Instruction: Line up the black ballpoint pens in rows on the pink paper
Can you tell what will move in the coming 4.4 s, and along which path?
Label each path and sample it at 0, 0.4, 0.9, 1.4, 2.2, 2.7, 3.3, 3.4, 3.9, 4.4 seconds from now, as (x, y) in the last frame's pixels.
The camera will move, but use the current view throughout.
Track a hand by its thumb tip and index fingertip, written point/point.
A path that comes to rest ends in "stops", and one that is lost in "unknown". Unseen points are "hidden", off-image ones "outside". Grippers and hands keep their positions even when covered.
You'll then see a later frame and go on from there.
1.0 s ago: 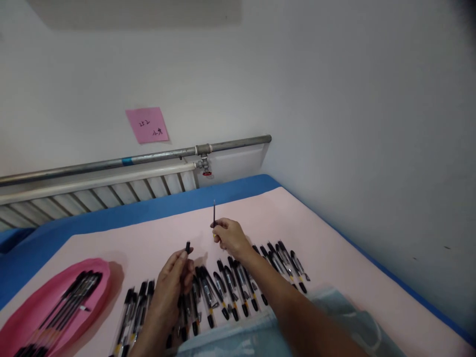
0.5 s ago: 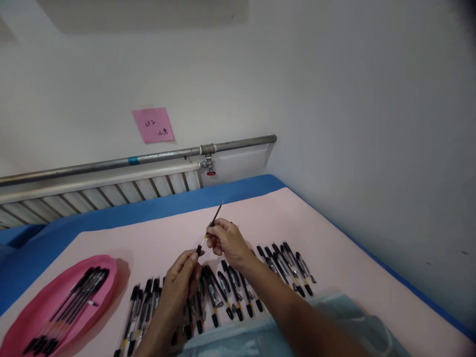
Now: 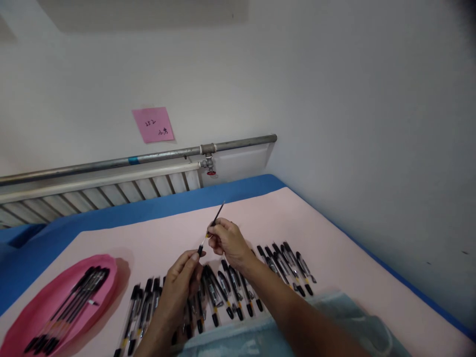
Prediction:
thin black ink refill: (213, 224) (202, 235) (194, 241) (200, 245) hidden hidden hidden hidden hidden hidden
small silver pen tip: hidden hidden hidden (216, 227) (199, 242) (199, 241) (199, 248) (198, 250) hidden hidden
left hand: (197, 253)/(204, 251) (197, 252)/(202, 257) (193, 252)/(196, 244) (197, 253)/(203, 246) (197, 252)/(202, 245) (196, 252)/(202, 246) (197, 254)/(200, 258) (196, 256)/(199, 262) (197, 256)/(202, 265) (195, 254)/(202, 261)
right hand: (210, 229)/(211, 230) (200, 244)/(201, 248) (240, 237)/(234, 237) (217, 225)/(211, 224) (202, 237)/(199, 234) (201, 238)/(198, 235) (202, 247)/(197, 244) (202, 250)/(197, 246) (198, 255)/(201, 252) (196, 249)/(202, 252)

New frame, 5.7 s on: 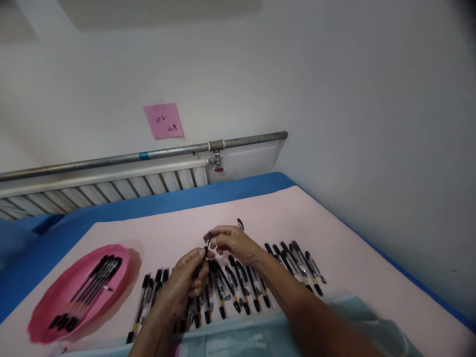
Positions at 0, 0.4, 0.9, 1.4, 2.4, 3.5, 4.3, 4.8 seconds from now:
clear and black pen cap: (240, 225) (240, 225) (240, 225) (240, 225) (240, 225) (240, 224) (219, 223) (209, 243)
right hand: (210, 241)/(204, 239) (208, 245)/(202, 243) (207, 242)/(207, 244) (209, 242)/(207, 242) (209, 245)/(206, 248) (242, 227)/(239, 225) (218, 226)/(219, 223) (210, 243)/(209, 248)

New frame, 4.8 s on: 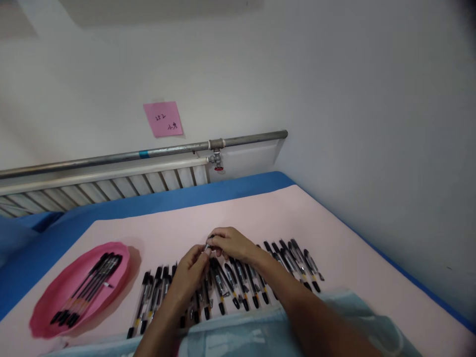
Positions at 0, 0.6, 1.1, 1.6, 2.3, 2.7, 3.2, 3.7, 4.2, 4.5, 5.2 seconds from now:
black ballpoint pen barrel: (201, 261) (111, 258) (84, 276) (77, 282) stops
clear and black pen cap: (209, 241) (121, 239) (94, 256) stops
black ballpoint pen barrel: (139, 304) (139, 304) (139, 304) (139, 304) (131, 305) (171, 281) (183, 255) (177, 262) (160, 291) stops
thin black ink refill: hidden hidden hidden hidden hidden (111, 320) (134, 297) (130, 271) (101, 278) (101, 281) (109, 280)
left hand: (210, 249)/(213, 252) (116, 250)/(123, 245) (88, 261)/(93, 263) (125, 279)/(128, 282) (130, 297)/(130, 305) (162, 282)/(168, 276) (138, 292)/(137, 302) (137, 275)/(135, 283) (110, 271)/(108, 275) (106, 271)/(106, 274) (121, 275)/(123, 279)
right hand: (210, 241)/(208, 246) (209, 240)/(210, 247) (212, 244)/(211, 248) (207, 243)/(202, 246) (187, 269)/(183, 269) (158, 263)/(160, 274) (176, 241)/(174, 249) (162, 252)/(162, 262) (145, 290)/(151, 294) stops

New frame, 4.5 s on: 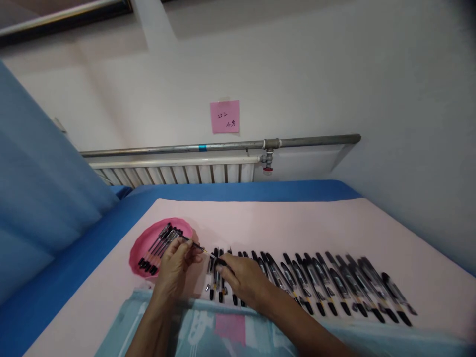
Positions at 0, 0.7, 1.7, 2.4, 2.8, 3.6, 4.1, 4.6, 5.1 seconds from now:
black ballpoint pen barrel: (231, 270) (233, 269) (238, 266) (233, 277) (233, 279) (233, 275) (231, 279) stops
thin black ink refill: (196, 246) (201, 247) (219, 249) hidden hidden hidden hidden hidden hidden
left hand: (194, 239)/(191, 242) (204, 246)/(203, 250) (206, 288)/(207, 287) (210, 262)/(211, 258) (211, 261)/(212, 258) (218, 254)/(214, 259) (221, 254)/(217, 257) (218, 258)/(217, 263) (215, 254)/(211, 262)
right hand: (220, 266)/(222, 270) (221, 265)/(223, 269) (223, 258)/(226, 265) (221, 268)/(222, 271) (220, 271)/(222, 274) (221, 267)/(220, 271) (218, 268)/(216, 275) (214, 272)/(212, 281) (216, 272)/(217, 284)

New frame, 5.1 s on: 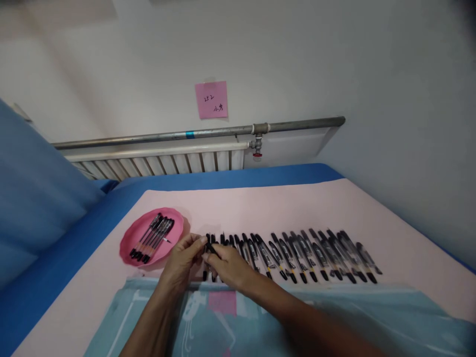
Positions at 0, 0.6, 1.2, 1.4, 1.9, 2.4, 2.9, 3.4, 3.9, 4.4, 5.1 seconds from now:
black ballpoint pen barrel: (222, 260) (223, 270) (224, 269) (223, 269) (223, 269) (224, 248) (215, 249) (215, 252) stops
left hand: (206, 238)/(202, 245) (205, 240)/(204, 244) (206, 241)/(206, 243) (207, 240)/(201, 247) (206, 240)/(207, 242) (214, 244)/(219, 242) (217, 242)/(219, 241) stops
right hand: (207, 255)/(209, 265) (202, 257)/(205, 268) (203, 254)/(205, 267) (203, 256)/(205, 266) (203, 254)/(206, 264) (218, 230)/(209, 228) (228, 219)/(217, 217) (224, 222)/(219, 224) stops

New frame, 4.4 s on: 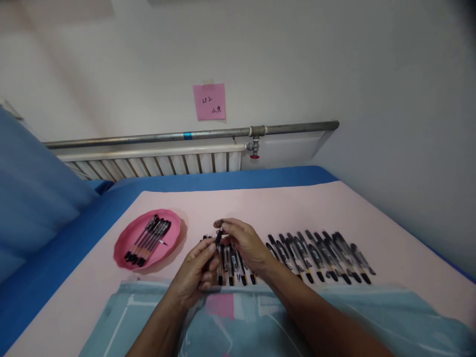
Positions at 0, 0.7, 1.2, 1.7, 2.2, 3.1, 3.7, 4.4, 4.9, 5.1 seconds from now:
black ballpoint pen barrel: (213, 254) (211, 256) (209, 256) (206, 255) (206, 255) (187, 257) (203, 250) stops
small silver pen tip: (221, 228) (221, 229) (220, 230) (219, 228) (211, 231) (200, 235) (220, 229) hidden hidden hidden
clear and black pen cap: hidden hidden hidden hidden hidden hidden (225, 228) (220, 234) (216, 235) (216, 235)
left hand: (215, 243)/(219, 242) (216, 244)/(218, 243) (214, 243)/(217, 244) (212, 243)/(215, 244) (211, 243)/(214, 242) (196, 249)/(193, 255) (214, 246)/(215, 251) (213, 246)/(215, 248) (210, 246)/(214, 243) (210, 246)/(214, 244)

